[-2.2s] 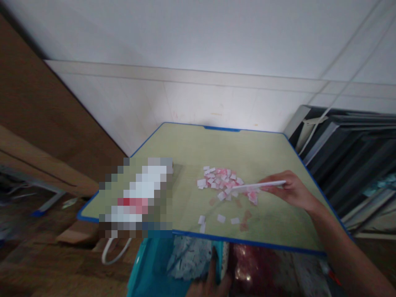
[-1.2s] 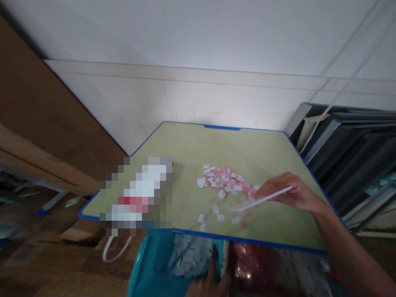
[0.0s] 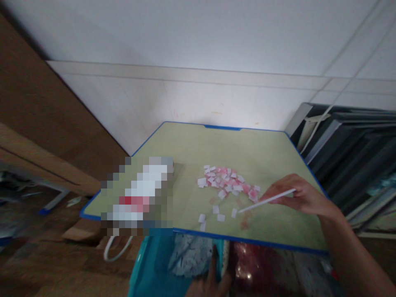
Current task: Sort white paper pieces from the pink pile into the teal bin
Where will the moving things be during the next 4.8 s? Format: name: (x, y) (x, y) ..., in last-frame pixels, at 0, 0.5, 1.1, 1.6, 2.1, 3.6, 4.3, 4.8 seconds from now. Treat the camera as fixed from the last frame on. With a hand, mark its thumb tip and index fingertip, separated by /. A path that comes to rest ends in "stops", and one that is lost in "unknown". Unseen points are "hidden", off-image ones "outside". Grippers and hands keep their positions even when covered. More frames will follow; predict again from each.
white plastic scraper: (267, 200) (267, 209) (268, 206) (263, 196) (254, 201) (250, 200) (254, 197) (273, 191)
white paper square: (234, 213) (235, 221) (236, 218) (222, 222) (223, 221) (216, 224) stops
left hand: (213, 292)/(231, 266) (213, 291)/(228, 270) (222, 292)/(232, 266) (215, 292)/(229, 271) (211, 292)/(229, 270) outside/(233, 263) outside/(235, 261) outside/(230, 269)
right hand: (274, 204)/(262, 202) (275, 211)/(262, 209) (277, 208)/(265, 207) (266, 200)/(255, 198) (259, 202)/(250, 202) (260, 200)/(248, 200) (262, 198)/(253, 196) (282, 193)/(287, 200)

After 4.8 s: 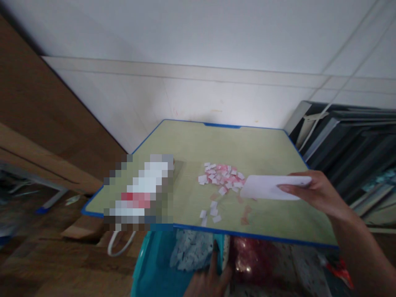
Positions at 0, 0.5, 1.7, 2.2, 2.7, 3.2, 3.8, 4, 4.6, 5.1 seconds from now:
white plastic scraper: (272, 187) (261, 191) (251, 193) (246, 193) (251, 197) (253, 204) (256, 206) (264, 207) (267, 187) (245, 200)
left hand: (215, 290)/(229, 263) (215, 294)/(233, 256) outside/(232, 259) outside/(231, 259) outside/(231, 260) (214, 291)/(230, 259) (217, 293)/(231, 259) outside/(230, 259) outside/(229, 261) outside/(230, 260)
right hand: (280, 189)/(285, 195) (268, 192)/(267, 195) (260, 194)/(254, 194) (255, 194)/(249, 192) (259, 198)/(251, 195) (260, 201)/(251, 202) (264, 202)/(255, 204) (272, 202)/(263, 205) (275, 189)/(274, 190) (254, 200)/(250, 200)

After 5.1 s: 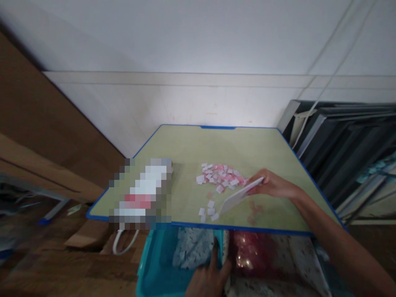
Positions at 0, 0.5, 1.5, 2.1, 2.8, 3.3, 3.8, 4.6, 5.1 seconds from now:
white plastic scraper: (240, 196) (254, 203) (246, 200) (256, 207) (269, 185) (257, 189) (259, 202) (263, 212) (224, 218)
white paper square: (202, 211) (202, 211) (202, 211) (202, 211) (202, 211) (202, 211) (202, 211) (202, 211) (191, 217)
left hand: outside/(231, 257) outside/(231, 258) outside/(230, 258) outside/(230, 255) outside/(230, 257) outside/(231, 254) outside/(231, 255) outside/(231, 258) (228, 293)/(235, 252)
right hand: (248, 195)/(246, 196) (262, 200)/(254, 203) (255, 200)/(246, 200) (266, 202)/(256, 204) (277, 187)/(279, 191) (264, 190)/(268, 195) (266, 203)/(274, 208) (270, 216)/(277, 226) (232, 219)/(236, 229)

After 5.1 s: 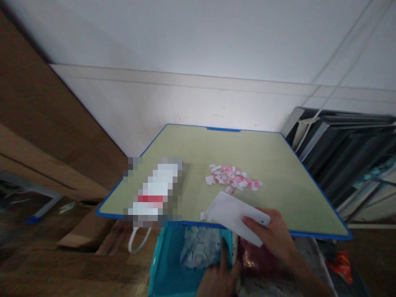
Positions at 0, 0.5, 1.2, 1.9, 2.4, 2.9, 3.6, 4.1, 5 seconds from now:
white plastic scraper: (236, 217) (239, 218) (242, 222) (242, 213) (262, 198) (256, 196) (270, 215) (236, 204) (283, 171)
left hand: (236, 293)/(242, 252) (232, 284)/(242, 252) outside/(242, 252) (233, 287)/(244, 252) (235, 284)/(243, 253) (235, 289)/(242, 255) outside/(242, 255) outside/(242, 252) (225, 275)/(239, 253)
right hand: (245, 219)/(248, 228) (245, 220)/(246, 228) (248, 222)/(248, 231) (246, 215)/(246, 223) (269, 202)/(267, 200) (262, 201)/(258, 200) (276, 219)/(274, 217) (241, 209)/(237, 211) (292, 174)/(287, 174)

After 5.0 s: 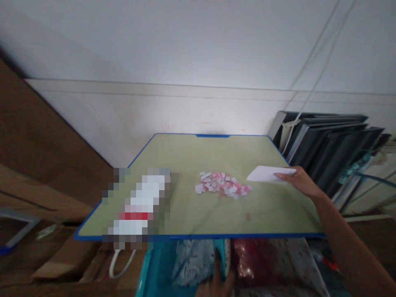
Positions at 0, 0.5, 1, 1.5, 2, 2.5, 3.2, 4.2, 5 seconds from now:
white plastic scraper: (270, 174) (282, 191) (284, 193) (278, 190) (278, 198) (280, 199) (280, 196) (285, 192) (282, 200)
left hand: (221, 289)/(234, 263) (220, 289)/(234, 266) (220, 294)/(232, 269) (220, 289)/(233, 267) outside/(234, 266) outside/(234, 266) outside/(234, 264) (220, 291)/(232, 268) (223, 291)/(233, 268)
right hand: (278, 177)/(275, 177) (290, 192)/(289, 194) (293, 194)/(292, 194) (287, 193)/(283, 192) (286, 201)/(281, 200) (287, 200)/(283, 201) (287, 199)/(284, 199) (292, 196)/(289, 195) (289, 204)/(286, 205)

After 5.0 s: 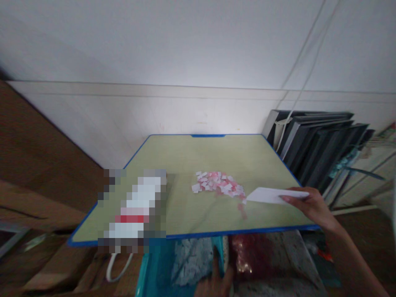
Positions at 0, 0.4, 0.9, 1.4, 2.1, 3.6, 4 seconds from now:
white plastic scraper: (276, 196) (281, 193) (277, 191) (275, 186) (271, 194) (280, 198) (266, 185)
right hand: (282, 199)/(280, 200) (288, 197)/(285, 198) (284, 195)/(281, 195) (280, 190)/(275, 189) (279, 198)/(277, 200) (288, 200)/(286, 201) (274, 188)/(270, 190)

